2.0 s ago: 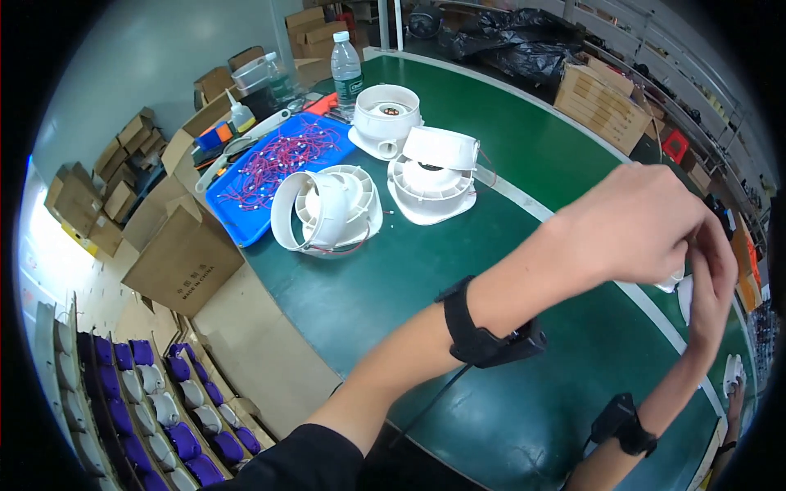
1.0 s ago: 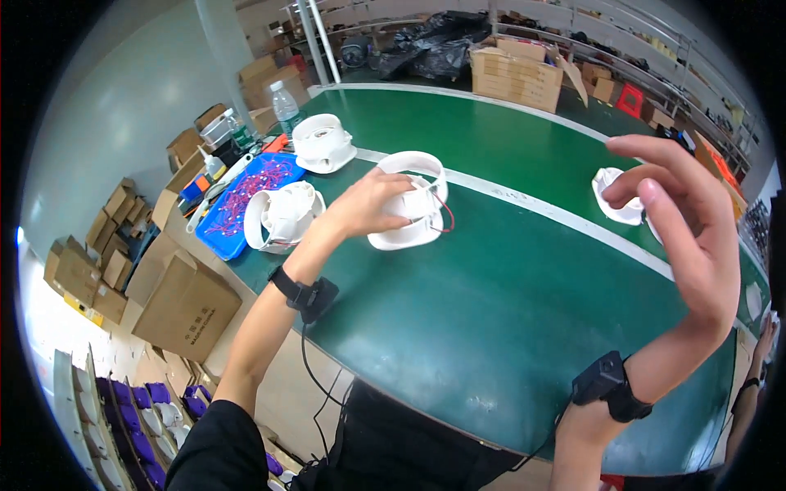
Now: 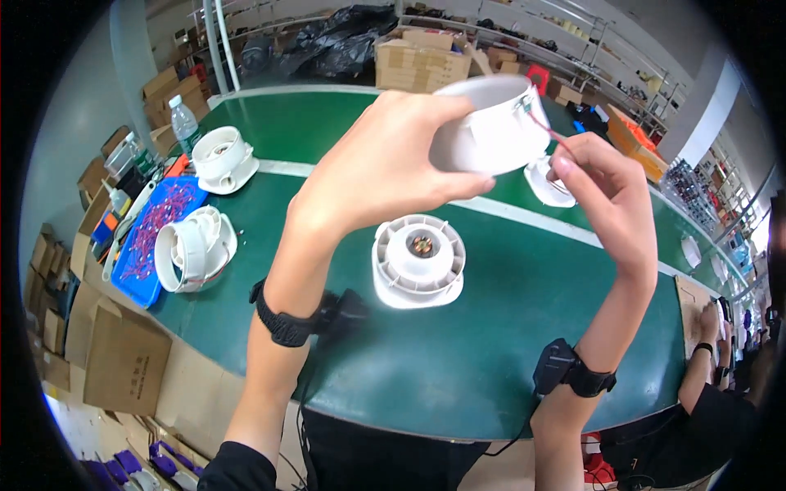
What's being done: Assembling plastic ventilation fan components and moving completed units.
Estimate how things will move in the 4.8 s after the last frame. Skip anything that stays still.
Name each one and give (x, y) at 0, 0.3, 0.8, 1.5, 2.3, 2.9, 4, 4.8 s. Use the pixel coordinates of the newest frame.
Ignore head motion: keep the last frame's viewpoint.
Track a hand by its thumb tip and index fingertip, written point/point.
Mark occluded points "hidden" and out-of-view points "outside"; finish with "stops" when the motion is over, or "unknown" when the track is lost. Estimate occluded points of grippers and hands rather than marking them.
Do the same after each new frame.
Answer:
white plastic fan ring with red wire: (491, 125) (481, 152) (485, 202) (510, 137) (498, 102) (472, 114) (516, 102) (515, 105)
left hand: (485, 187)/(461, 132) (481, 211)/(450, 195) (500, 188)/(468, 207) (509, 176)/(495, 114) (472, 111)/(470, 81) (506, 155)/(467, 91) (509, 214)/(520, 88) (487, 176)/(510, 85)
right hand: (559, 160)/(553, 167) (574, 166)/(561, 163) (493, 233)/(503, 209) (544, 176)/(540, 172) (548, 214)/(544, 197) (482, 209)/(483, 178) (524, 204)/(510, 133) (501, 198)/(483, 147)

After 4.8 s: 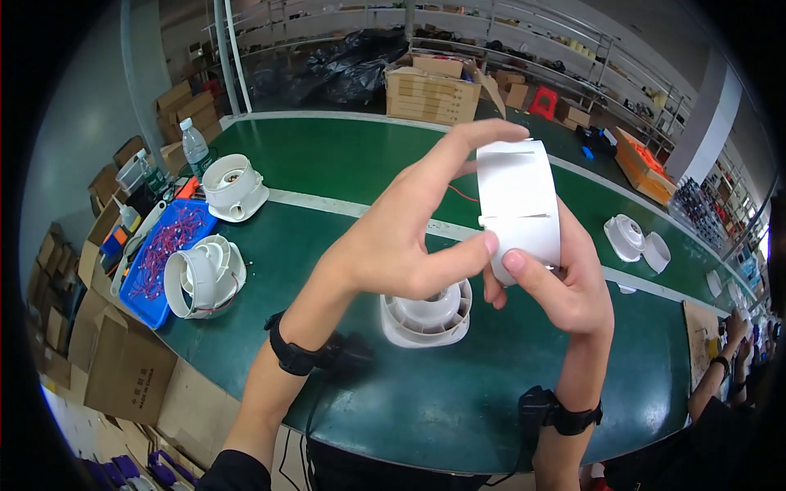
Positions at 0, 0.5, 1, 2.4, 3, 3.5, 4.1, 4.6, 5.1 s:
white plastic fan ring with red wire: (518, 209) (516, 218) (510, 217) (529, 220) (512, 203) (531, 186) (494, 173) (508, 195) (566, 214)
left hand: (491, 233)/(517, 136) (495, 196)/(498, 141) (519, 214)/(501, 130) (469, 206)/(529, 175) (464, 149)/(476, 166) (491, 234)/(474, 223) (497, 216)/(476, 193) (424, 197)/(419, 194) (405, 165)/(402, 158)
right hand: (505, 254)/(489, 197) (503, 262)/(497, 237) (498, 287)/(500, 267) (539, 265)/(534, 279) (488, 273)/(499, 252) (510, 215)/(505, 184) (477, 245)/(471, 228) (500, 218)/(501, 204) (431, 289)/(435, 211)

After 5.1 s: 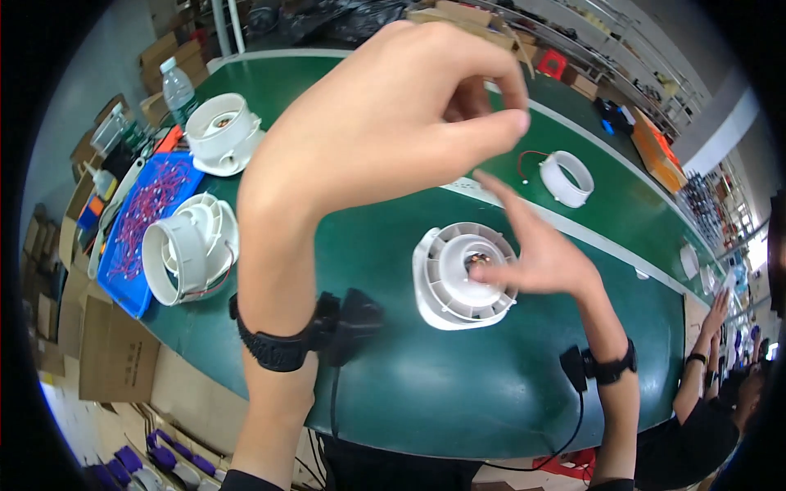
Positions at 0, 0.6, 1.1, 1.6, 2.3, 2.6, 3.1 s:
white finned fan base with motor: (464, 276) (516, 211) (534, 187) (549, 167) stops
white plastic fan ring with red wire: (176, 259) (176, 259) (176, 259) (176, 259) (192, 256) (329, 270) (485, 254)
white finned fan base with motor: (209, 238) (209, 238) (209, 238) (209, 238) (230, 243) (365, 252) (497, 250)
left hand: (519, 126)/(503, 113) (527, 102)/(518, 106) (514, 137)/(510, 133) (520, 176)/(523, 163) (186, 238)/(211, 199) (309, 224)/(332, 196) (394, 228)/(412, 212)
right hand: (481, 264)/(490, 174) (477, 181)/(494, 127) (434, 195)/(441, 153) (473, 291)/(485, 296) (456, 303)/(458, 302) (510, 264)/(502, 263) (743, 282)/(736, 278)

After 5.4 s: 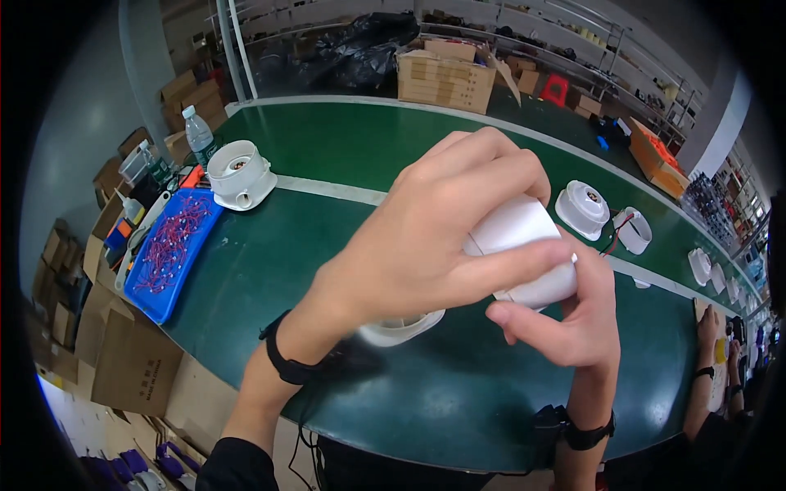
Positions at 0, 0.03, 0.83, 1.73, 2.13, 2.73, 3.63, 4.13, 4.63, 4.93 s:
white plastic fan ring with red wire: (522, 252) (521, 252) (539, 227) (530, 221) (523, 214) (526, 227) (550, 236) (568, 274) (472, 234) (511, 220)
left hand: (531, 252)/(530, 211) (532, 240)/(526, 206) (527, 203)/(539, 143) (513, 179)/(517, 139) (506, 171)/(507, 138) (518, 196)/(521, 157) (483, 157)/(490, 162) (531, 245)/(527, 247) (460, 146)/(449, 178) (407, 113)/(403, 117)
right hand: (496, 315)/(499, 250) (495, 313)/(498, 247) (532, 304)/(525, 217) (618, 216)/(563, 177) (641, 206)/(610, 208) (546, 213)/(534, 231) (656, 233)/(595, 236) (644, 228)/(604, 223) (494, 246)/(497, 207) (532, 210)/(530, 223)

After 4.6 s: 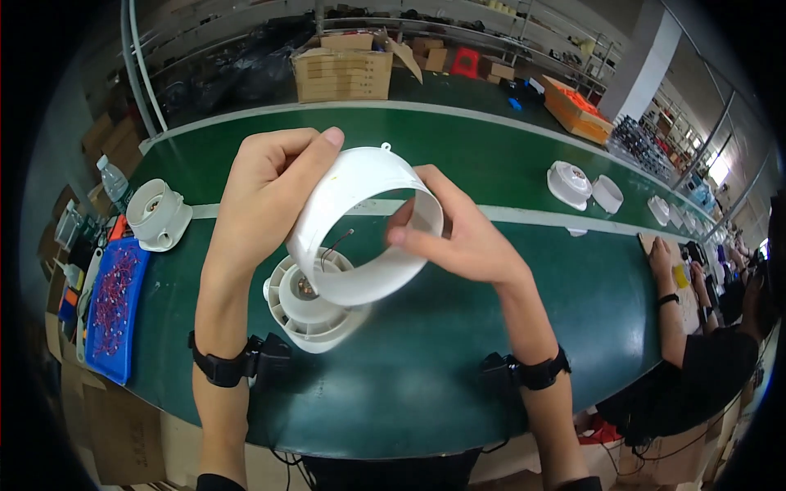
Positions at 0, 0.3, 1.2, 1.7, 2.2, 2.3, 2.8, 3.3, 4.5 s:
white plastic fan ring with red wire: (366, 225) (422, 198) (472, 165) stops
white finned fan base with motor: (317, 298) (317, 298) (291, 288) (389, 160) (425, 155) stops
white plastic fan ring with red wire: (152, 207) (152, 207) (152, 207) (152, 207) (152, 207) (152, 207) (149, 207) (197, 221) (400, 235)
white finned fan base with motor: (166, 232) (166, 232) (166, 232) (166, 232) (166, 232) (166, 232) (168, 225) (222, 234) (400, 326)
left hand: (337, 138)/(335, 173) (284, 117)/(283, 122) (257, 105)/(260, 104) (220, 106)/(228, 107) (288, 133)/(288, 129) (276, 146)/(274, 140) (176, 217)/(161, 189) (220, 249)/(211, 212) (411, 147)/(383, 199)
right hand: (397, 231)/(396, 190) (442, 184)/(445, 197) (306, 333)/(276, 243) (371, 169)/(396, 114) (403, 160)/(371, 139) (413, 163)/(370, 148) (476, 155)/(433, 147) (503, 156)/(464, 146) (433, 218)/(424, 217)

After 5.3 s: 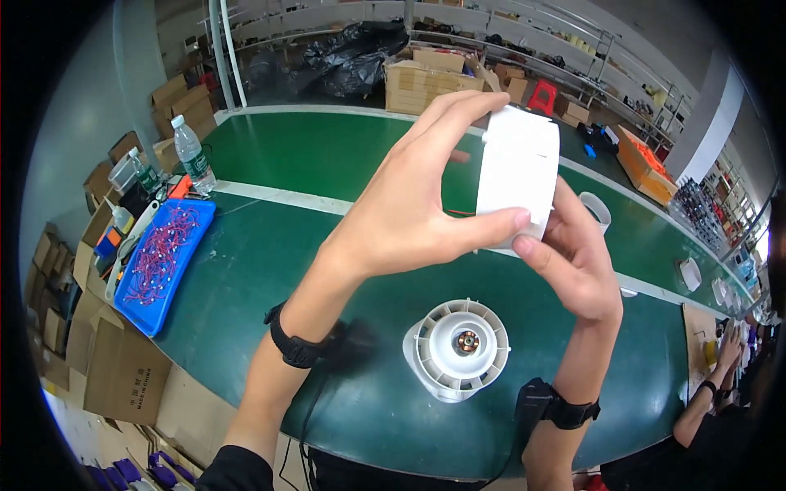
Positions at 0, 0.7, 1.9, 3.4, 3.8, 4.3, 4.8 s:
white plastic fan ring with red wire: (517, 178) (511, 186) (532, 182) (517, 194) (531, 164) (533, 184) (496, 193)
left hand: (520, 217)/(501, 102) (521, 207)/(501, 124) (529, 228)/(509, 115) (514, 187)/(509, 133) (448, 129)/(449, 118) (459, 127)/(451, 174) (426, 107)/(413, 123)
right hand: (522, 239)/(516, 168) (502, 264)/(482, 219) (503, 264)/(487, 225) (469, 261)/(467, 247) (468, 230)/(466, 207) (481, 252)/(479, 229) (513, 215)/(507, 201)

